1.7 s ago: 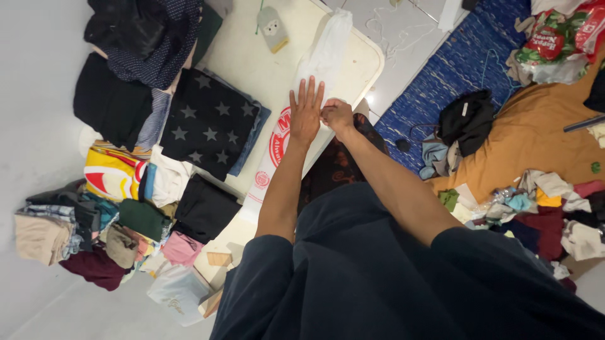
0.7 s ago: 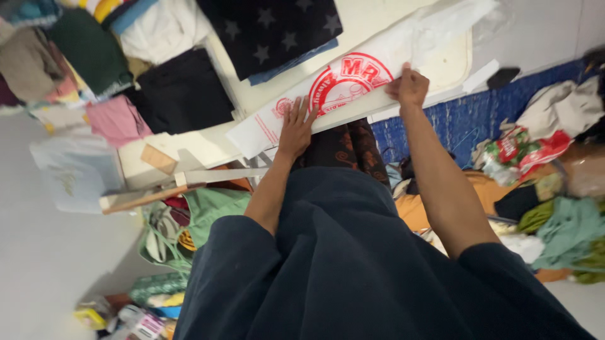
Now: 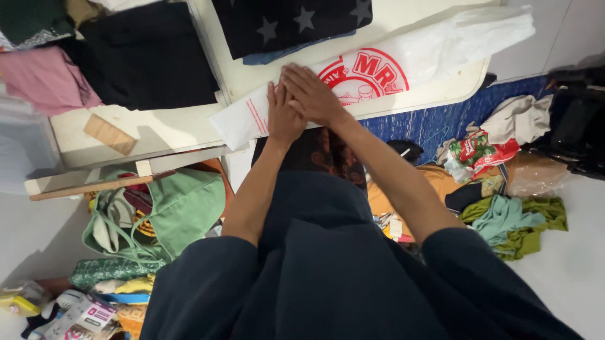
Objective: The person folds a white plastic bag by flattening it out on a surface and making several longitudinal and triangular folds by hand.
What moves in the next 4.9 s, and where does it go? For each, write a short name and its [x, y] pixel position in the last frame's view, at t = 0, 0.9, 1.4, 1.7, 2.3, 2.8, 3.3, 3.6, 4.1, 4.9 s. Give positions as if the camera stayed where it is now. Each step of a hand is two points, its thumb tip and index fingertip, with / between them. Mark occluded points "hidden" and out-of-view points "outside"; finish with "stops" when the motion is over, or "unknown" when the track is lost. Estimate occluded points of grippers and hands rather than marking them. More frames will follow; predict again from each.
white plastic bag with red logo: [373, 76] [386, 73] [383, 70] [382, 67] [380, 79] [410, 107] [397, 163] [422, 205] [472, 277] [455, 85]
left hand: [305, 101]/[297, 76] [302, 104]/[289, 75] [276, 99]/[256, 78] [257, 101]/[235, 85] [257, 126]/[240, 113] [289, 148]/[288, 137] [303, 216]/[308, 204] [323, 193]/[342, 216] [525, 209]/[566, 227] [448, 58]/[449, 34]
right hand: [289, 100]/[285, 73] [415, 52]/[428, 16] [429, 39]/[447, 2] [428, 40]/[447, 2] [399, 91]/[417, 65] [351, 181]/[356, 171] [324, 211]/[328, 195] [333, 258]/[341, 233] [393, 333]/[409, 312] [375, 179]/[378, 166]

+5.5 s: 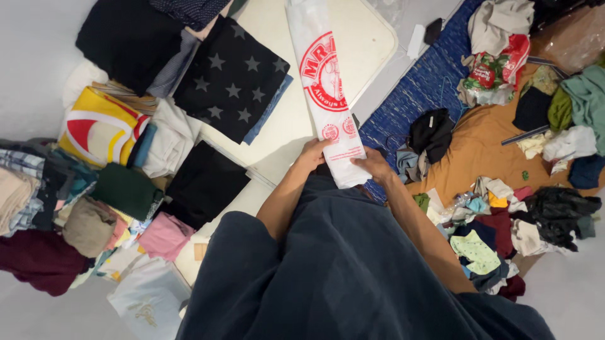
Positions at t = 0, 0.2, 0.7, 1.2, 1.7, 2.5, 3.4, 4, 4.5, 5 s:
white plastic bag with red logo: [323, 80] [322, 68] [351, 81] [423, 101] [421, 79] [350, 68] [236, 119] [258, 104] [280, 116] [275, 115]
left hand: [332, 137]/[331, 137] [338, 128]/[337, 122] [355, 98]/[360, 95] [354, 55]/[355, 42] [326, 1]/outside [255, 15]/outside [62, 130]/[75, 108] [120, 171]/[151, 125] [181, 131]/[178, 146] [208, 130]/[212, 152]
right hand: [351, 159]/[349, 151] [363, 153]/[363, 149] [413, 172]/[417, 162] [517, 204]/[516, 198] [553, 196]/[548, 196] [476, 176]/[472, 162] [413, 96]/[411, 89] [424, 74]/[413, 75] [400, 83]/[394, 83] [388, 95]/[385, 89]

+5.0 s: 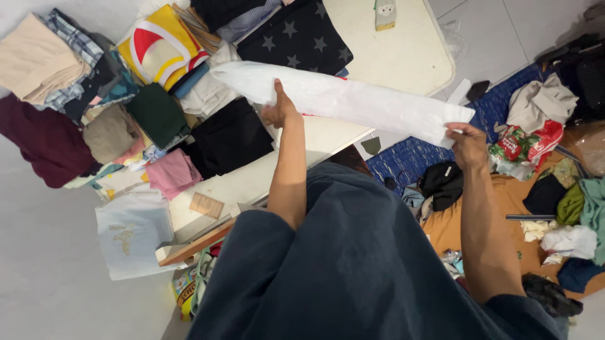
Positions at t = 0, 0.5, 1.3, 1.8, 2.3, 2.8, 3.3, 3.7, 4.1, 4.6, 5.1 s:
white plastic bag with red logo: [340, 99] [342, 106] [333, 124] [349, 114] [337, 97] [392, 76] [411, 66] [399, 60] [420, 74] [412, 94] [414, 93]
left hand: [278, 80]/[267, 104] [268, 105]/[266, 102] [269, 104]/[263, 95] [244, 86]/[243, 80] [191, 40]/[212, 36] outside [398, 76]/[386, 67] [390, 120]/[385, 110] [414, 128]/[406, 119] [372, 136]/[369, 137] [370, 142]/[369, 146]
right hand: [448, 131]/[449, 125] [441, 141]/[444, 134] [448, 145]/[450, 139] [498, 132]/[502, 135] [502, 145]/[504, 156] [442, 206]/[452, 207] [380, 168]/[383, 165] [367, 163]/[368, 154] [374, 151]/[369, 147] [370, 152]/[367, 148] [376, 161]/[390, 148]

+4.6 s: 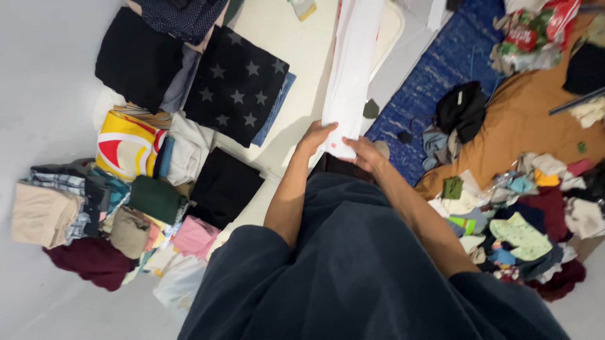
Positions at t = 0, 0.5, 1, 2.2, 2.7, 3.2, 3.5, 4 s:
white plastic bag with red logo: [352, 61] [352, 61] [375, 51] [449, 62] [364, 23] [338, 8] [340, 30] [333, 39]
left hand: [338, 123]/[337, 122] [340, 127]/[343, 130] [348, 127]/[370, 111] [413, 50]/[446, 45] outside outside [356, 89]/[356, 81] [361, 120]/[358, 120]
right hand: [344, 139]/[341, 134] [352, 147]/[358, 129] [390, 141]/[384, 133] [491, 155]/[491, 159] [439, 120]/[437, 123] [398, 133]/[400, 136] [385, 135]/[390, 135] [386, 133]/[393, 129]

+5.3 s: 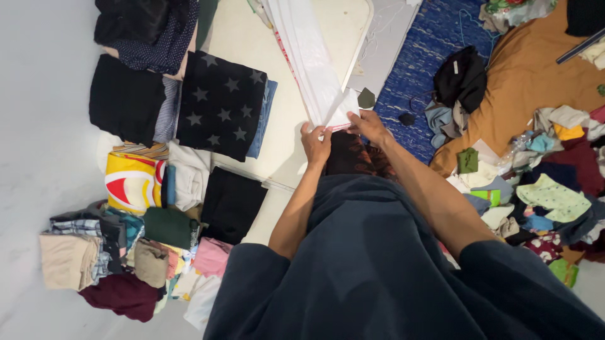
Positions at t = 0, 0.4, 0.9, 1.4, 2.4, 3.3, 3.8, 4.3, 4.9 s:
white plastic bag with red logo: [307, 57] [306, 57] [307, 49] [306, 58] [312, 63] [299, 67] [283, 76] stops
left hand: [331, 129]/[328, 131] [329, 130]/[330, 133] [344, 135]/[337, 115] [323, 127]/[320, 121] [331, 107]/[340, 104] [310, 105]/[308, 93] [296, 127]/[310, 121] [303, 121]/[310, 118] [306, 116]/[305, 113]
right hand: [349, 114]/[346, 120] [347, 112]/[348, 120] [342, 116]/[351, 108] [341, 119]/[345, 113] [343, 113]/[338, 114] [325, 105]/[322, 104] [315, 119]/[315, 118] [317, 123]/[320, 122] [321, 120]/[328, 119]

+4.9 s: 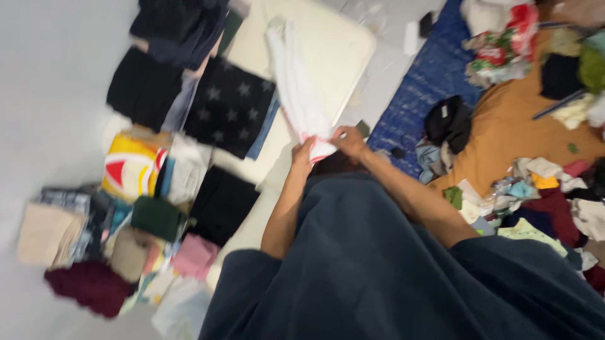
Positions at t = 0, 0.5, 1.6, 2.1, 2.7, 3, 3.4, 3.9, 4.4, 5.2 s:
white plastic bag with red logo: [301, 99] [336, 117] [321, 101] [327, 94] [390, 54] [441, 78] [602, 80] outside outside outside
left hand: [315, 135]/[315, 133] [330, 145]/[334, 141] [322, 131]/[322, 115] [326, 118]/[326, 107] [365, 112]/[383, 94] [425, 117]/[464, 93] [587, 107]/outside outside outside outside
right hand: [329, 141]/[335, 141] [332, 128]/[330, 127] [329, 99]/[341, 90] [354, 137]/[351, 128] [421, 122]/[421, 123] [483, 130]/[481, 138] outside outside outside outside

